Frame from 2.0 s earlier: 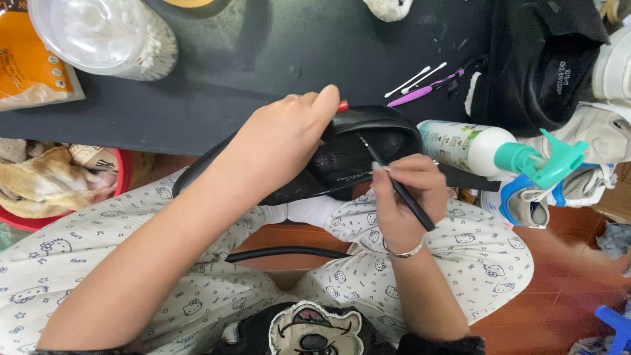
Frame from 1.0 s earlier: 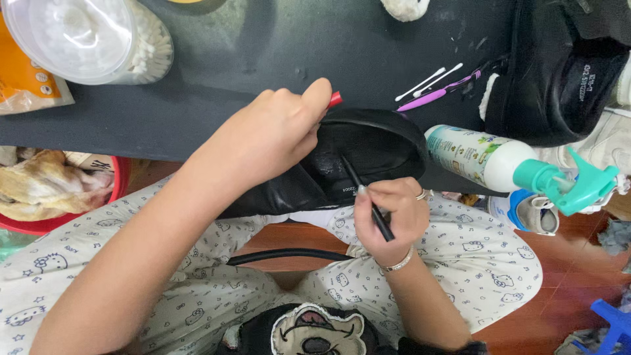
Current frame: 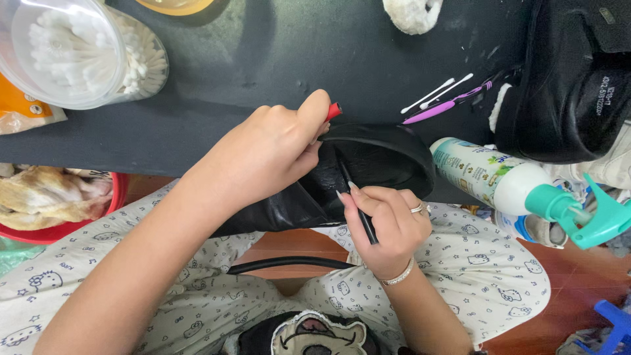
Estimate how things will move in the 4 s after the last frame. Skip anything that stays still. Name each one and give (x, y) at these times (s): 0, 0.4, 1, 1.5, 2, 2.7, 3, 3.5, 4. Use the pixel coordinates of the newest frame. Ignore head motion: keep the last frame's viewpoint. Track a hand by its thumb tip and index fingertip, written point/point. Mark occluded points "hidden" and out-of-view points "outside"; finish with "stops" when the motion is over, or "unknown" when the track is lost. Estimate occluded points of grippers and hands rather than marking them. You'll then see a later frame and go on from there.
black leather shoe: (310, 187) (308, 188) (307, 190) (304, 192) (306, 195) (306, 207) (300, 209) (302, 215) (306, 218)
black marker pen: (357, 199) (357, 202) (353, 201) (371, 218) (364, 224) (365, 246) (370, 241) (370, 230) (363, 221)
red pen cap: (333, 111) (333, 113) (335, 117) (329, 116) (327, 123) (318, 137) (317, 130) (317, 135) (322, 137)
left hand: (317, 145)/(313, 121) (316, 143)/(312, 120) (316, 143)/(314, 124) (311, 146)/(312, 121) (308, 154)/(305, 132) (309, 178)/(293, 156) (316, 162)/(302, 141) (313, 163)/(301, 147) (315, 156)/(302, 153)
right hand: (345, 191)/(356, 196) (347, 193)/(356, 200) (343, 194)/(352, 199) (363, 203)/(374, 212) (360, 210)/(365, 222) (366, 234)/(372, 241) (371, 237)/(375, 241) (368, 216)/(374, 230) (354, 207)/(360, 216)

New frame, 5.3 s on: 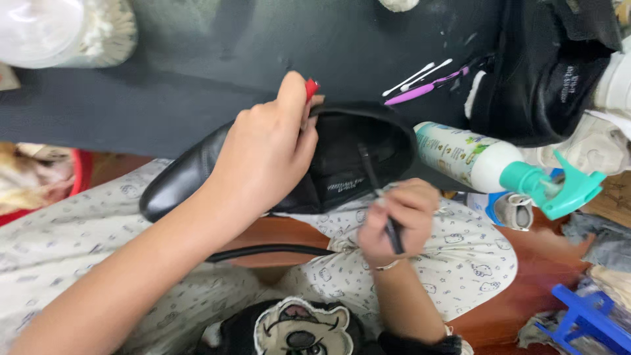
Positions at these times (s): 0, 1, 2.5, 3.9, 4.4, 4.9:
black leather shoe: (306, 177) (280, 198) (287, 199) (345, 128) (354, 130) (409, 69)
black leather shoe: (545, 54) (545, 54) (545, 54) (602, 45) outside (467, 158)
black marker pen: (381, 199) (364, 183) (368, 179) (567, 149) outside (500, 330)
red pen cap: (311, 90) (203, 103) (226, 104) (210, 92) (228, 97) (218, 88)
left hand: (313, 116)/(299, 98) (242, 127)/(211, 125) (275, 130)/(228, 120) (252, 97)/(233, 104) (273, 86)/(249, 92) (266, 86)/(249, 88)
right hand: (376, 197)/(386, 201) (312, 184)/(346, 196) (313, 176)/(353, 183) (539, 139)/(589, 140) outside (453, 300)/(481, 333)

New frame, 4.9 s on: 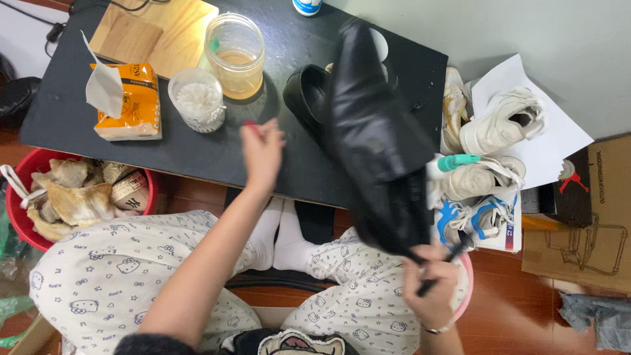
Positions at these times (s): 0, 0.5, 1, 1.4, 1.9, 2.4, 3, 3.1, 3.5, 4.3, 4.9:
black leather shoe: (377, 143) (293, 163) (293, 158) (297, 151) (294, 149) (292, 145) (281, 138) (280, 136) (276, 133) (275, 132) (276, 123)
black marker pen: (442, 268) (384, 215) (477, 174) (492, 121) (482, 163) (391, 185) (325, 173) (321, 174) stops
red pen cap: (250, 127) (278, 152) (287, 146) (285, 145) (278, 144) stops
white spray bottle with teal trigger: (440, 168) (440, 168) (431, 162) (431, 116) stops
left hand: (275, 127)/(266, 128) (303, 177)/(281, 130) (302, 165)/(285, 153) (296, 159)/(285, 150) (289, 154)/(275, 153) (289, 158)/(272, 155) (283, 160)/(268, 157) (283, 158)/(269, 155) stops
right hand: (407, 259)/(427, 270) (356, 216)/(375, 223) (445, 146)/(475, 163) (448, 106)/(479, 113) (466, 162)/(457, 147) (398, 172)/(385, 178) (318, 170)/(323, 168) (315, 174)/(320, 170) stops

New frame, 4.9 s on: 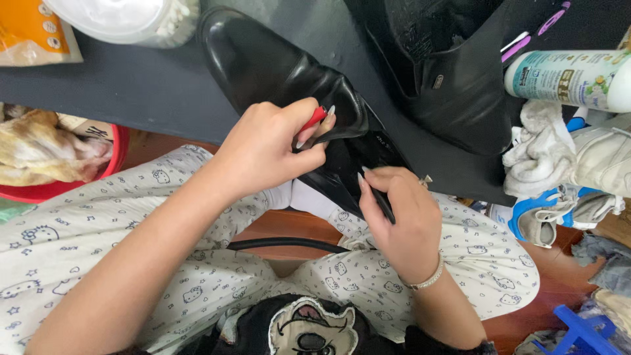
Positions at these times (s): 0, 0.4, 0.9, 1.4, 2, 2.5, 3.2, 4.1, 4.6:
black leather shoe: (317, 110) (330, 112) (336, 113) (333, 114) stops
left hand: (319, 147)/(297, 136) (322, 146)/(302, 135) (323, 148)/(303, 136) (322, 148)/(308, 133) (323, 147)/(304, 134) (323, 147)/(310, 133) (321, 148)/(304, 138) stops

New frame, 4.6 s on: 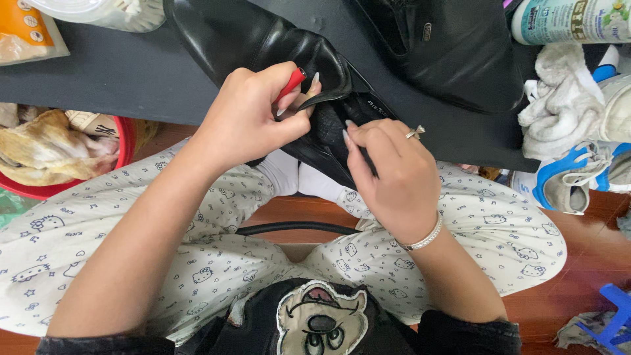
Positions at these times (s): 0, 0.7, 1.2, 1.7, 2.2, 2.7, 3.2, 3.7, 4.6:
black leather shoe: (304, 74) (301, 74) (299, 76) (301, 76) (301, 73) (290, 79) (285, 81) (299, 72) (321, 173)
black marker pen: (355, 144) (354, 146) (353, 145) (352, 143) (356, 143) (434, 163) (475, 157) (596, 179) (399, 163)
red pen cap: (293, 82) (290, 82) (288, 84) (290, 84) (288, 81) (292, 87) (307, 210) (433, 100) (275, 97)
left hand: (301, 114)/(284, 103) (302, 112)/(277, 105) (300, 115)/(288, 102) (301, 116)/(289, 103) (301, 113)/(272, 104) (303, 121)/(285, 107) (339, 167)/(297, 179) (392, 128)/(410, 98) (300, 111)/(277, 110)
right hand: (349, 139)/(355, 139) (347, 141)/(352, 143) (347, 140)/(353, 142) (347, 141)/(350, 139) (349, 140)/(355, 138) (422, 170)/(429, 162) (483, 167)/(484, 159) outside/(602, 189) (390, 147)/(399, 149)

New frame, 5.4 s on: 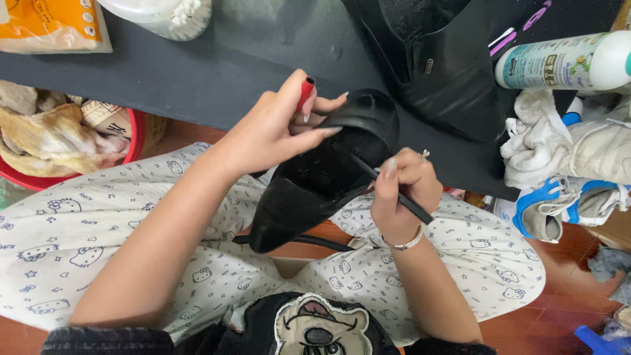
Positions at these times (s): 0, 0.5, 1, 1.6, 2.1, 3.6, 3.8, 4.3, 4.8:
black marker pen: (392, 190) (395, 158) (390, 161) (385, 156) (383, 158) (376, 158) (377, 158) (378, 156) (393, 151)
red pen cap: (306, 95) (305, 72) (304, 70) (304, 69) (302, 69) (300, 72) (301, 72) (299, 72) (291, 75)
left hand: (327, 130)/(296, 107) (340, 100)/(306, 92) (341, 100)/(306, 90) (342, 101)/(306, 88) (341, 97)/(303, 89) (344, 100)/(298, 92) (345, 100)/(298, 92) (341, 96)/(298, 90) (335, 87)/(294, 91)
right hand: (388, 165)/(393, 181) (390, 131)/(396, 156) (377, 128)/(384, 153) (368, 127)/(378, 146) (367, 131)/(379, 152) (360, 130)/(369, 150) (361, 129)/(368, 145) (359, 129)/(370, 149) (391, 145)/(394, 148)

